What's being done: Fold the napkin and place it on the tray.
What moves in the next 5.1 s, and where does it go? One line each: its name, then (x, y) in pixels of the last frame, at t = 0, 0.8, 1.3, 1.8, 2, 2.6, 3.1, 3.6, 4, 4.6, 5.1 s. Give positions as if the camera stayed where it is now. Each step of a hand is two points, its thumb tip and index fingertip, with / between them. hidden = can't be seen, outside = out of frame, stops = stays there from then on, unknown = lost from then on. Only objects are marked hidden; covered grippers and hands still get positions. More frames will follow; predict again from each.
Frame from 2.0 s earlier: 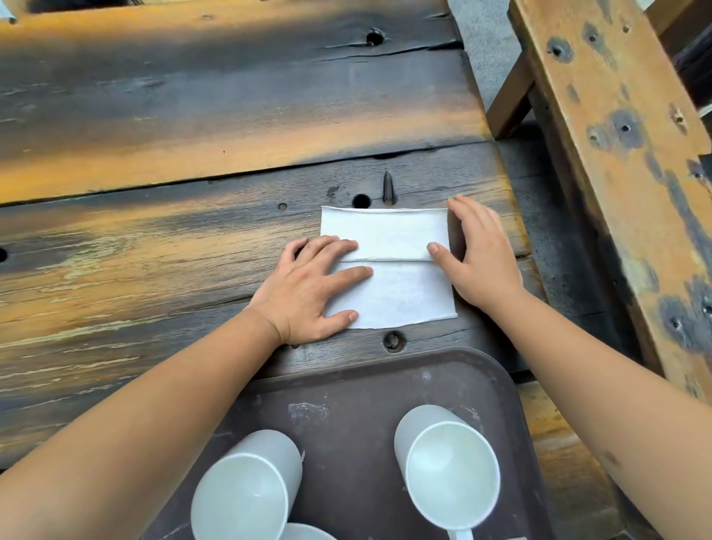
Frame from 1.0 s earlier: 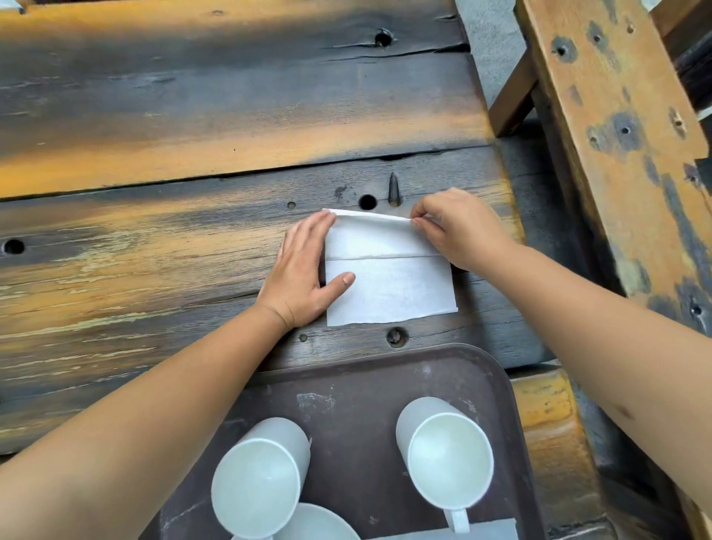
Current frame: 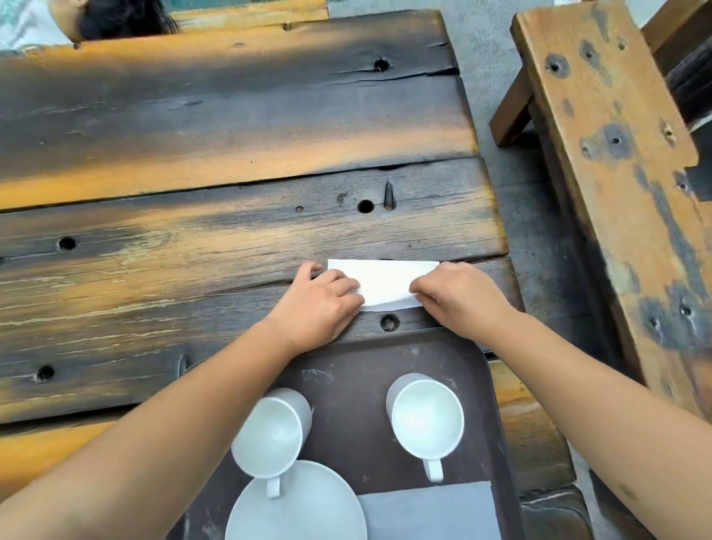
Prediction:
white paper napkin: (384, 284) (385, 288) (396, 299) (408, 354) (421, 440) outside outside outside (435, 538) (434, 532) (428, 531)
left hand: (357, 304)/(353, 302) (347, 264)/(345, 260) (352, 285)/(351, 280) (347, 356)/(351, 374) (348, 439)/(351, 452) outside outside outside outside outside outside
right hand: (419, 293)/(416, 290) (422, 265)/(423, 264) (442, 283)/(446, 285) (486, 347)/(499, 358) (519, 434)/(532, 444) outside (500, 539)/outside (488, 519)/(488, 522) (492, 514)/(484, 511) (492, 527)/(491, 505) outside/(466, 534)

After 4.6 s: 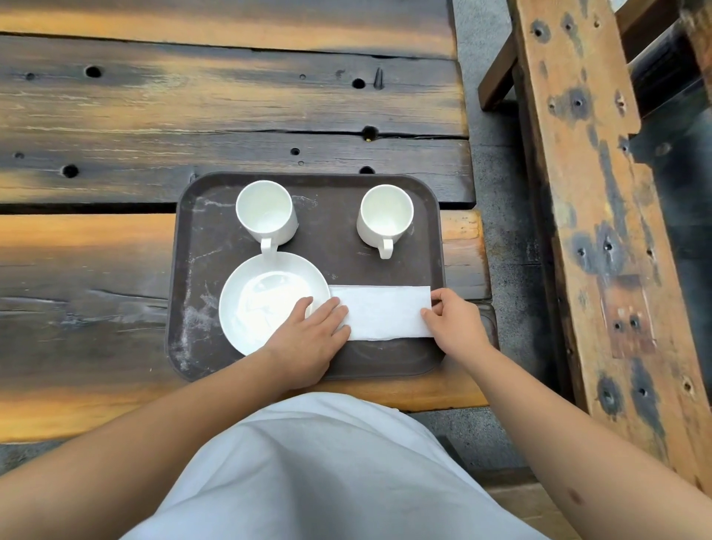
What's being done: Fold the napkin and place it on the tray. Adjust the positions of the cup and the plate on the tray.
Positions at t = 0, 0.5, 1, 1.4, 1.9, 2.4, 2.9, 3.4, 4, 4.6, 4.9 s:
white cup with handle: (267, 213) (267, 213) (267, 213) (267, 213) (267, 213) (267, 213) (267, 213) (266, 210) (274, 213) (286, 216) (288, 216)
left hand: (322, 345)/(333, 330) (331, 343)/(348, 315) (333, 346)/(349, 317) (330, 353)/(343, 308) (281, 365)/(268, 298) (238, 340)/(230, 265) (242, 261)/(225, 199) (263, 234)/(249, 173) (269, 237)/(265, 182) (283, 239)/(277, 184) (284, 238)/(279, 185)
right hand: (424, 308)/(427, 300) (406, 348)/(405, 317) (409, 349)/(403, 316) (383, 360)/(383, 307) (305, 382)/(319, 302) (261, 355)/(287, 283) (262, 274)/(295, 210) (257, 235)/(278, 181) (272, 238)/(285, 186) (288, 241)/(299, 190) (285, 240)/(299, 188)

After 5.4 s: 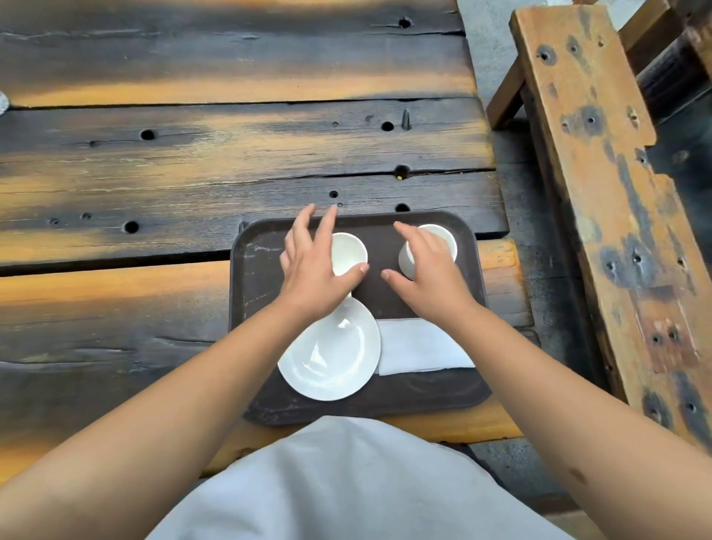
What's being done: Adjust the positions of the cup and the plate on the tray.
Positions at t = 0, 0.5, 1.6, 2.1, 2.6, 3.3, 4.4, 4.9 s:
white cup with handle: (433, 244) (429, 252) (413, 254) stops
white round plate: (329, 349) (329, 349) (329, 349) (329, 349) (329, 349) (330, 348) (346, 345) (348, 345)
left hand: (365, 264)/(333, 207) (429, 275)/(411, 224) (412, 276)/(398, 228) (401, 253)/(388, 212) (292, 328)/(278, 301) (277, 359)/(285, 348) (298, 353)/(300, 339) (331, 356)/(322, 319)
right hand: (383, 270)/(399, 221) (431, 276)/(448, 228) (418, 275)/(428, 230) (415, 273)/(435, 220) (377, 339)/(380, 322) (390, 342)/(387, 345) (405, 344)/(396, 336) (406, 363)/(409, 330)

